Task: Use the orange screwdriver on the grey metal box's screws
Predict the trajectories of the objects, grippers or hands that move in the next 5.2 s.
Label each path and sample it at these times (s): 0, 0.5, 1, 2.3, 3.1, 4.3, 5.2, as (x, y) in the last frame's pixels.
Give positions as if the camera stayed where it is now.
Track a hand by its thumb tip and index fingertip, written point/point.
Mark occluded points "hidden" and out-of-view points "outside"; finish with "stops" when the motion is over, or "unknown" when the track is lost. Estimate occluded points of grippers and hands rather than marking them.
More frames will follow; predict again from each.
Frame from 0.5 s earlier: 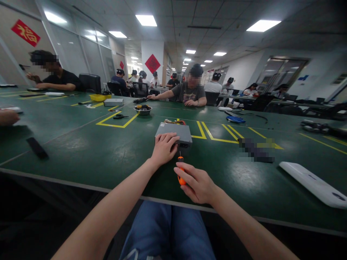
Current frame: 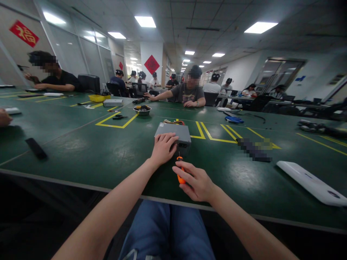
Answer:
orange and black screwdriver: (180, 168) (179, 169) (180, 168) (179, 170) (195, 172) (196, 170) (191, 172)
right hand: (181, 186)/(175, 171) (177, 187)/(173, 172) (177, 188)/(173, 173) (175, 188)/(176, 173) (195, 187)/(193, 176) (195, 183)/(192, 176) (192, 190)/(190, 177)

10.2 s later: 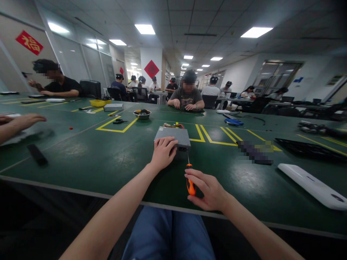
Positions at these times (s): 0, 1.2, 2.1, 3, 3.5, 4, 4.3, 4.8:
orange and black screwdriver: (190, 176) (191, 176) (191, 176) (183, 175) (179, 175) (179, 174) stops
right hand: (189, 198)/(187, 179) (188, 198)/(189, 181) (185, 194)/(185, 180) (180, 194)/(178, 181) (179, 195)/(173, 179) (179, 193)/(174, 177) (173, 195)/(176, 179) (175, 193)/(174, 177)

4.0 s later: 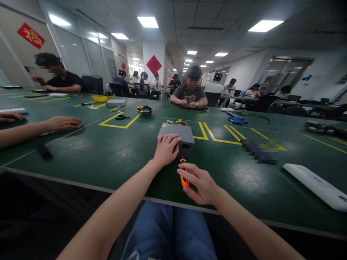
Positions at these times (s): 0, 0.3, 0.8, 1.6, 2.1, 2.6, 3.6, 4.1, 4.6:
left hand: (178, 146)/(182, 140) (179, 145)/(182, 140) (179, 145)/(182, 140) (180, 148)/(183, 141) (181, 149)/(183, 145) (180, 149)/(183, 148) (180, 143)/(183, 141) stops
right hand: (184, 190)/(178, 174) (177, 191)/(180, 176) (179, 189)/(179, 174) (181, 189)/(178, 172) (176, 189)/(182, 177) (176, 191)/(177, 178) (173, 192)/(176, 178) (174, 189)/(176, 178) (174, 189)/(178, 180)

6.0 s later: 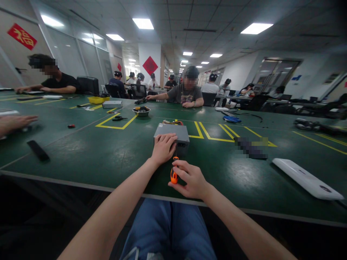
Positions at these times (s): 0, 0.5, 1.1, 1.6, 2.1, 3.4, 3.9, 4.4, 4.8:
orange and black screwdriver: (175, 168) (177, 167) (191, 170) (191, 171) (187, 169) (190, 170) stops
right hand: (171, 184)/(172, 173) (172, 184)/(172, 170) (191, 187)/(187, 173) (191, 185)/(187, 172) (187, 187)/(180, 172) (186, 188)/(187, 176) (187, 186)/(187, 175) (188, 187)/(186, 174) (193, 185)/(185, 173)

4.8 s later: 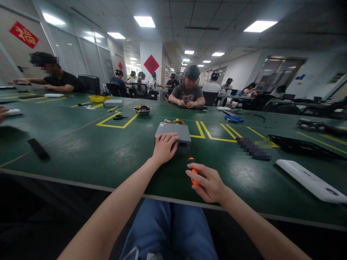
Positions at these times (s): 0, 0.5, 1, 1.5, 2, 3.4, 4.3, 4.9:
orange and black screwdriver: (193, 169) (192, 170) (191, 170) (191, 170) (191, 170) (189, 171) (182, 171) (180, 169)
right hand: (194, 186)/(187, 174) (192, 188)/(188, 174) (192, 189)/(187, 173) (191, 189)/(186, 173) (189, 187)/(185, 175) (187, 188)/(184, 175) (182, 190)/(180, 178) (179, 188)/(177, 173)

